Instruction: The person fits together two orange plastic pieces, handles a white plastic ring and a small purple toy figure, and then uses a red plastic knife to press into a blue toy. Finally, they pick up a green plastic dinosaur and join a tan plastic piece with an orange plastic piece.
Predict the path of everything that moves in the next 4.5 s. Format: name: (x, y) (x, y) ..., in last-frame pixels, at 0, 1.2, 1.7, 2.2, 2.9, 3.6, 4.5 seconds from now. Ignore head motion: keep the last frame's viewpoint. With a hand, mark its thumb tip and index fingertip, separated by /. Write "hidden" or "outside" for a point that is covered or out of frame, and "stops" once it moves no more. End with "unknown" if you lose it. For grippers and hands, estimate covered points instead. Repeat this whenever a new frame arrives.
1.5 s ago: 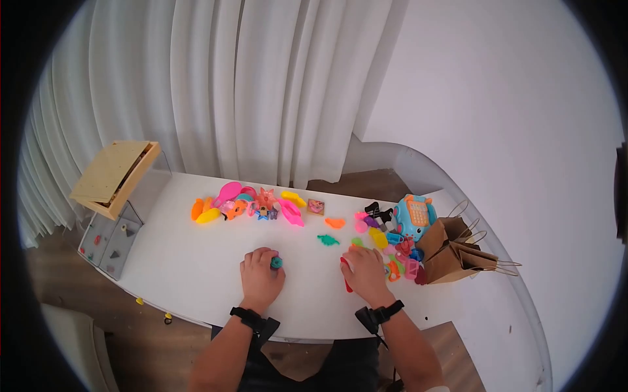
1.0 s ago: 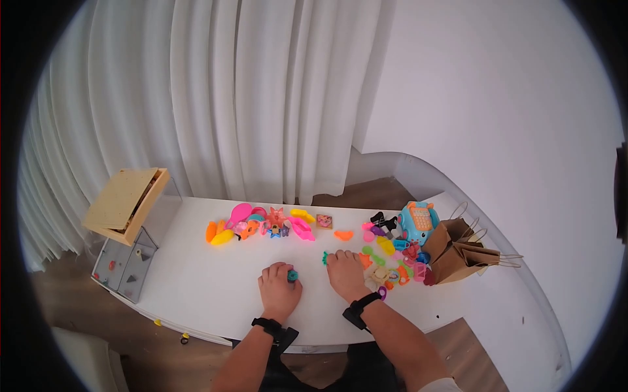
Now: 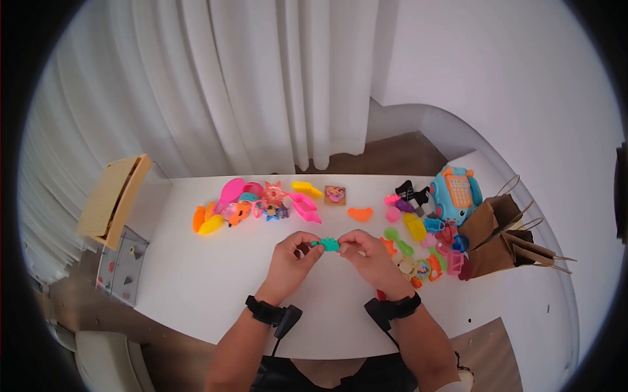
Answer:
green plastic dinosaur: (329, 244) (312, 243) (311, 245) (317, 249) (315, 247) stops
left hand: (320, 250)/(318, 244) (309, 249)/(305, 244) (312, 251)/(308, 249) stops
right hand: (342, 246)/(340, 248) (336, 264)/(335, 258) (336, 262)/(333, 237) (333, 265)/(332, 246) (331, 267)/(329, 249) (331, 269)/(327, 258) (333, 268)/(329, 252)

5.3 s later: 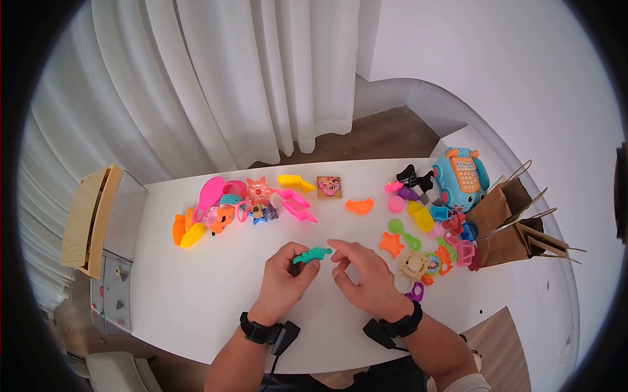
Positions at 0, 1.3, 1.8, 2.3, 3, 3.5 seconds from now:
right hand: (338, 273)/(333, 251) (334, 278)/(329, 269) stops

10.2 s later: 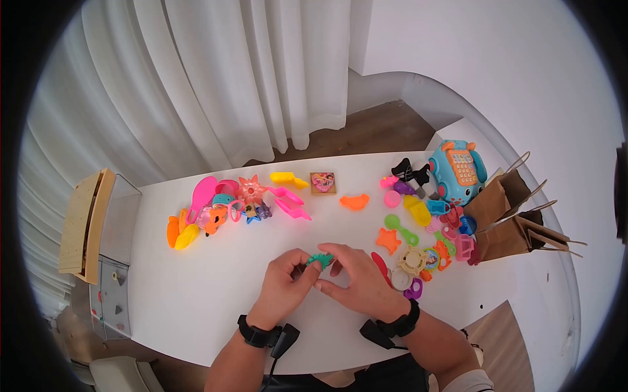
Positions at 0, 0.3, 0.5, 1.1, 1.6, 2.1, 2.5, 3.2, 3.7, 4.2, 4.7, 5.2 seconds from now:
right hand: (321, 283)/(323, 246) (318, 286)/(322, 260) (318, 285)/(322, 260) (322, 282)/(322, 264) (329, 278)/(323, 263) (329, 279)/(324, 264) (327, 280)/(323, 264) (324, 281)/(323, 264) (321, 283)/(323, 264) (322, 282)/(323, 264) (328, 278)/(325, 263) (332, 274)/(325, 263)

